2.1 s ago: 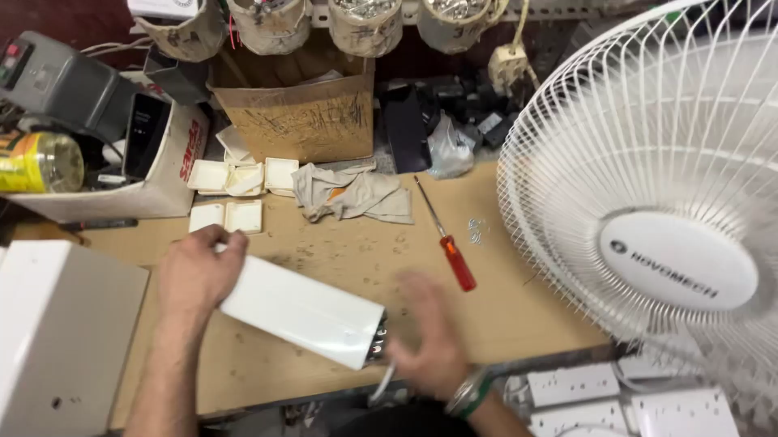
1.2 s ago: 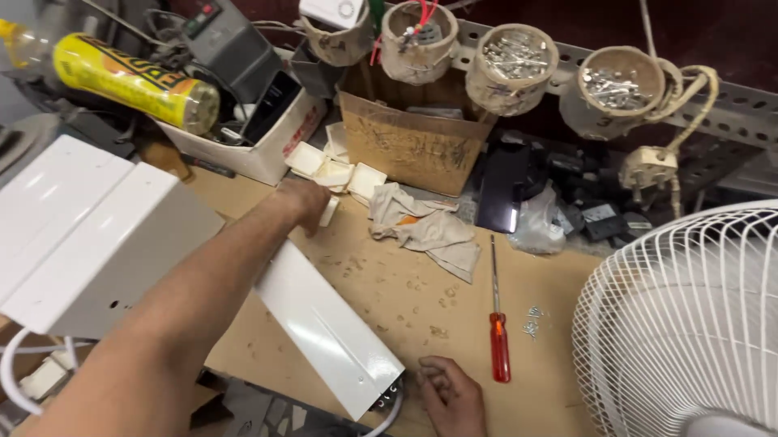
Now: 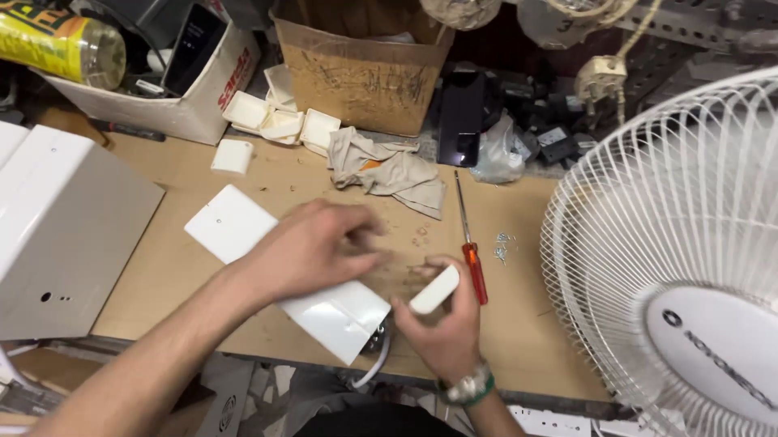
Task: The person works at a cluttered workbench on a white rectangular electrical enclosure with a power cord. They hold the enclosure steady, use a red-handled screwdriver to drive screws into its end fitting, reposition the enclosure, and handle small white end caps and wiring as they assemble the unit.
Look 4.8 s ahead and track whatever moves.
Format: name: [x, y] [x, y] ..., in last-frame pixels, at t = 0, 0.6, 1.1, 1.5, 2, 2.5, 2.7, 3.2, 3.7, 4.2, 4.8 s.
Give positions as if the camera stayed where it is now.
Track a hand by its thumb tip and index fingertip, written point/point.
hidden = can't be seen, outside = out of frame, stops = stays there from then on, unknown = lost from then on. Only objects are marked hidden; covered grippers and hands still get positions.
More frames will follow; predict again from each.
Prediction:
white rectangular enclosure with power cord: [298, 285] [298, 285] [262, 232] [257, 229] [256, 233] [270, 237] stops
small white plastic end cap: [434, 290] [366, 330] [347, 311] [347, 301] [342, 303] [384, 359] [398, 358] [403, 356] [414, 362] [420, 369] [418, 369]
left hand: [382, 268]/[378, 246] [316, 221]/[304, 217] [281, 209]/[279, 206] [297, 240]/[294, 233] [296, 241]/[298, 233] [364, 389]/[357, 342] [385, 354]/[398, 345] [394, 344]/[403, 348] [408, 364]/[412, 352] [405, 341]/[430, 359] [406, 341]/[423, 357]
right hand: [394, 303]/[429, 261] [330, 356]/[366, 299] [322, 325]/[355, 273] [320, 316]/[363, 262] [319, 324]/[362, 259] [357, 368]/[386, 319] [384, 377]/[397, 316] [485, 299]/[491, 281] [503, 284]/[508, 282] [501, 294]/[505, 296] [478, 306]/[478, 304]

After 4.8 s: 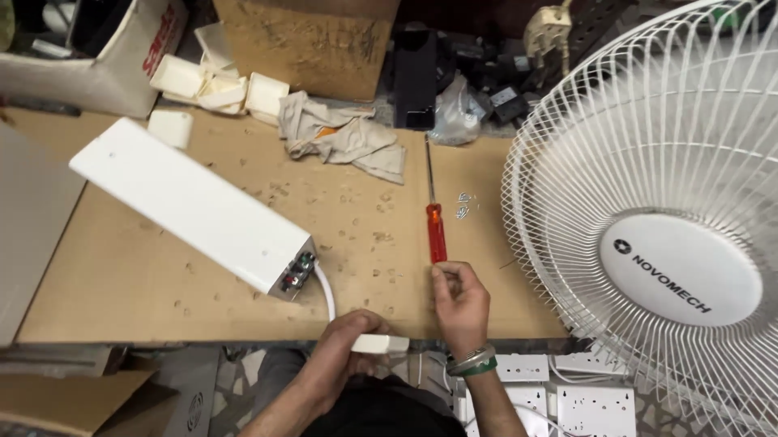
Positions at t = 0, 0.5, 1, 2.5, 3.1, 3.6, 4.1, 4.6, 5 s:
small white plastic end cap: [379, 345] [381, 336] [375, 333] [374, 315] [377, 295] stops
red-handled screwdriver: [434, 206] [434, 206] [434, 206] [430, 226] [451, 337] [461, 341] stops
left hand: [364, 318]/[384, 331] [364, 313]/[385, 323] [361, 309]/[377, 312] [360, 293]/[373, 297] [363, 269]/[376, 270] [368, 274]/[376, 278] [364, 272]/[373, 277] [366, 271]/[376, 272] [370, 270]/[380, 274]
right hand: [435, 273]/[435, 271] [395, 276]/[399, 262] [395, 277]/[398, 273] [427, 263]/[442, 241] [489, 369]/[474, 349] [496, 374]/[490, 355] [497, 370]/[489, 350] [496, 369]/[491, 345] [500, 374]/[495, 349]

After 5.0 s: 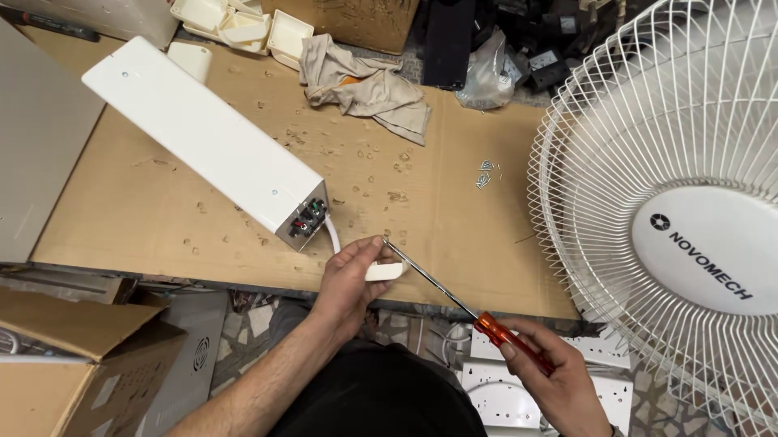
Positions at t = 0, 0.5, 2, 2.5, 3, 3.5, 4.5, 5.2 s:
small white plastic end cap: [385, 271] [384, 271] [367, 258] [368, 262] [370, 263] [358, 259] [307, 238] [314, 232]
red-handled screwdriver: [470, 313] [464, 316] [453, 331] [458, 331] [450, 336] [456, 322] [412, 301] [414, 297]
left hand: [375, 241]/[386, 246] [373, 241]/[384, 244] [339, 240]/[364, 247] [356, 244]/[356, 242] [366, 254]/[357, 237] [373, 265]/[352, 243] [320, 234]/[323, 243] [320, 234]/[325, 239]
right hand: [505, 349]/[500, 325] [488, 352]/[492, 321] [473, 356]/[470, 349] [478, 359]/[477, 343] [477, 353]/[462, 360] [473, 357]/[483, 330] [432, 337]/[437, 312] [437, 331]/[438, 309]

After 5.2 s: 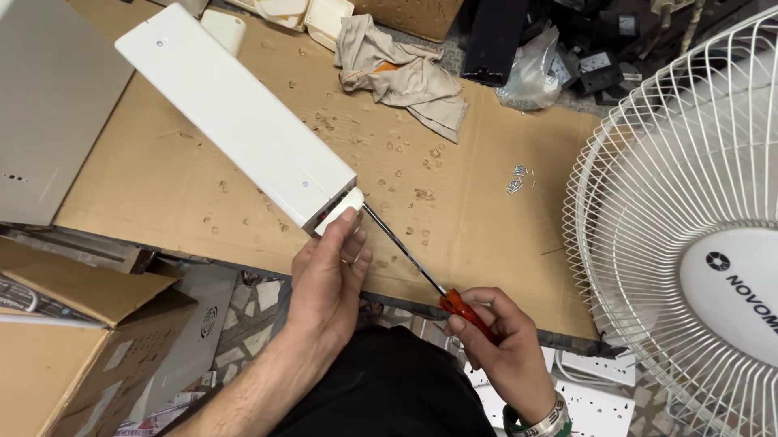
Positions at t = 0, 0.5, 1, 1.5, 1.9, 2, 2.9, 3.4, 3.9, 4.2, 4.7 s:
white rectangular enclosure with power cord: [236, 117] [236, 117] [236, 117] [236, 117] [236, 117] [236, 117] [278, 147] [275, 139] stops
small white plastic end cap: [339, 211] [338, 211] [333, 213] [336, 210] [345, 233] stops
red-handled screwdriver: [435, 286] [440, 286] [441, 285] [444, 281] [442, 282] [443, 283] [451, 295] [454, 294] [447, 297] [442, 294] [435, 302]
left hand: [346, 214]/[349, 219] [340, 213]/[347, 225] [329, 225]/[346, 235] [328, 227]/[352, 227] [324, 267]/[333, 231] [204, 103]/[200, 84] [242, 55]/[206, 32] [235, 49]/[200, 27] stops
right hand: [456, 323]/[458, 301] [457, 321]/[460, 303] [461, 321]/[464, 301] [458, 314]/[461, 296] [468, 310]/[457, 310] [470, 309]/[462, 312] [476, 311]/[472, 321] [469, 336]/[474, 319] [457, 341]/[467, 319] [467, 324]/[465, 321] [459, 317]/[449, 335]

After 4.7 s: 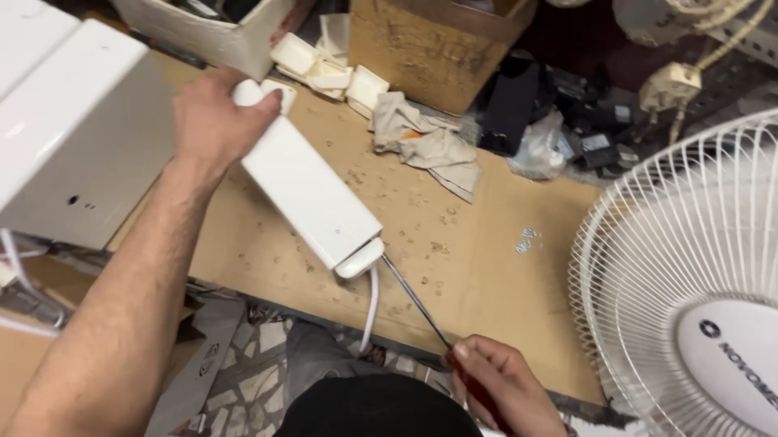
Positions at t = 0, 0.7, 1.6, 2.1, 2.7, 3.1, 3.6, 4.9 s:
white rectangular enclosure with power cord: [306, 180] [307, 185] [301, 212] [290, 210] [293, 208] [295, 210] [306, 211] [304, 196]
red-handled screwdriver: [440, 336] [448, 335] [466, 353] [461, 346] [473, 352] [470, 351] [468, 354] [539, 400]
left hand: [274, 96]/[245, 77] [279, 114]/[249, 106] [279, 122]/[245, 127] [268, 119]/[231, 123] [267, 117]/[232, 123] [268, 120]/[237, 126] [275, 132]/[251, 132] [540, 236]/[543, 227]
right hand: [464, 352]/[452, 370] [468, 364]/[462, 379] [494, 369]/[467, 376] [474, 381]/[472, 364] [486, 378]/[495, 359] [483, 381]/[483, 370] [483, 392]/[484, 379] [546, 431]/[553, 418]

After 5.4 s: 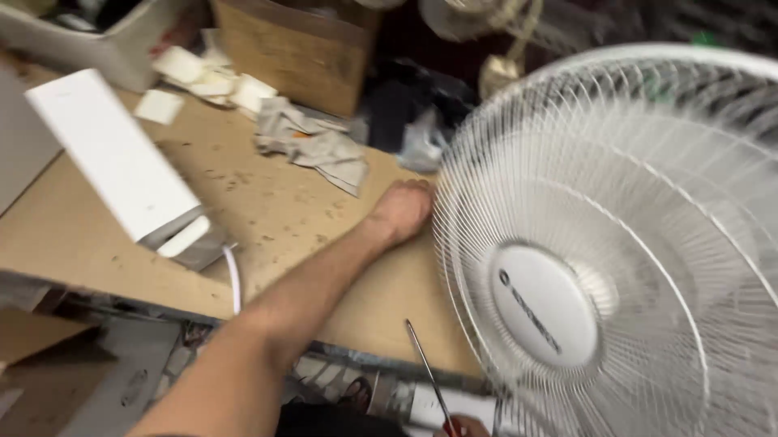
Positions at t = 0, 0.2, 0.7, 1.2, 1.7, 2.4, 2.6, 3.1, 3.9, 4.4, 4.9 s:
small white plastic end cap: [185, 237] [185, 237] [185, 237] [185, 237] [185, 237] [225, 241] [222, 243] [214, 237] [209, 237] [208, 245] [197, 248]
red-handled screwdriver: [438, 393] [429, 391] [397, 382] [369, 376] [344, 364] [333, 357] [332, 353] [318, 350] [316, 356] [308, 354] [304, 356]
left hand: [421, 207]/[419, 199] [389, 233]/[390, 227] [293, 288]/[306, 288] [290, 276]/[300, 287] [260, 280]/[267, 289] [207, 255]/[237, 262] [205, 255]/[233, 260] [198, 253]/[230, 261] [200, 255]/[215, 270] [201, 258]/[225, 271] [196, 257]/[219, 274]

